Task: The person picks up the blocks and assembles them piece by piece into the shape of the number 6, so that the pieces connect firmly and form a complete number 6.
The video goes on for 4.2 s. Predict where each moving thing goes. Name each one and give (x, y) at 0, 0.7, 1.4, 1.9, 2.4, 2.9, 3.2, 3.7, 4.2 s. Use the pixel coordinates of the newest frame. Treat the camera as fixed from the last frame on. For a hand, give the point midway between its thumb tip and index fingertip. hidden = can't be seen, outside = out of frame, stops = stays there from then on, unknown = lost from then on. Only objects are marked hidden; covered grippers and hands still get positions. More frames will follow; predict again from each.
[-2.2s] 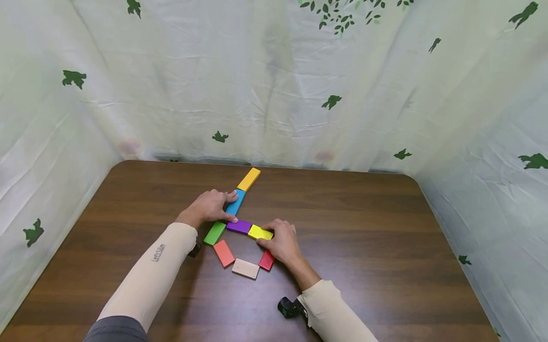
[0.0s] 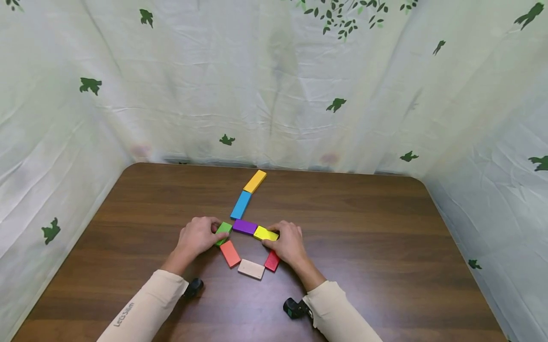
left hand: (217, 230) (218, 227) (221, 224) (221, 224) (221, 224) (220, 224) (220, 223) (221, 221) (225, 218)

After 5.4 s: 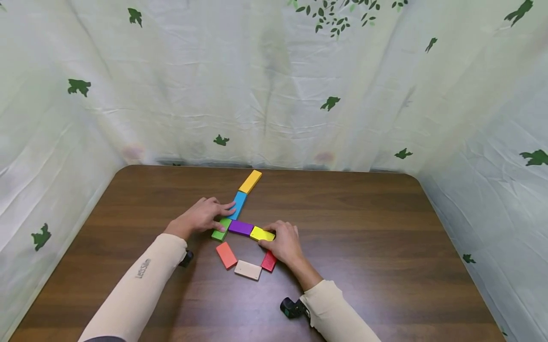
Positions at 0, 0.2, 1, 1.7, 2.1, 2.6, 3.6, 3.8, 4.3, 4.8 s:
right hand: (253, 235) (253, 235) (233, 244) (217, 258) (218, 256) (215, 255) (218, 252) (226, 254) (238, 269) (236, 267)

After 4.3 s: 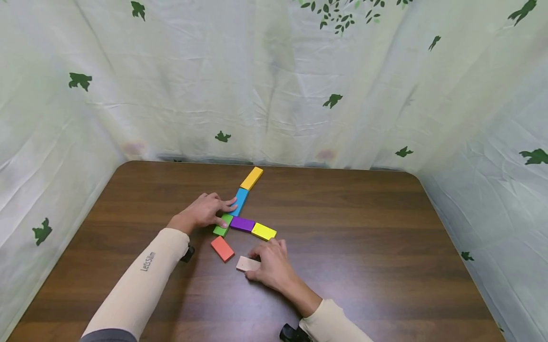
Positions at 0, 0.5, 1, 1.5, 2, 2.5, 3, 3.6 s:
right hand: (240, 265) (238, 264) (235, 262) (234, 261) (234, 261) (259, 257) stops

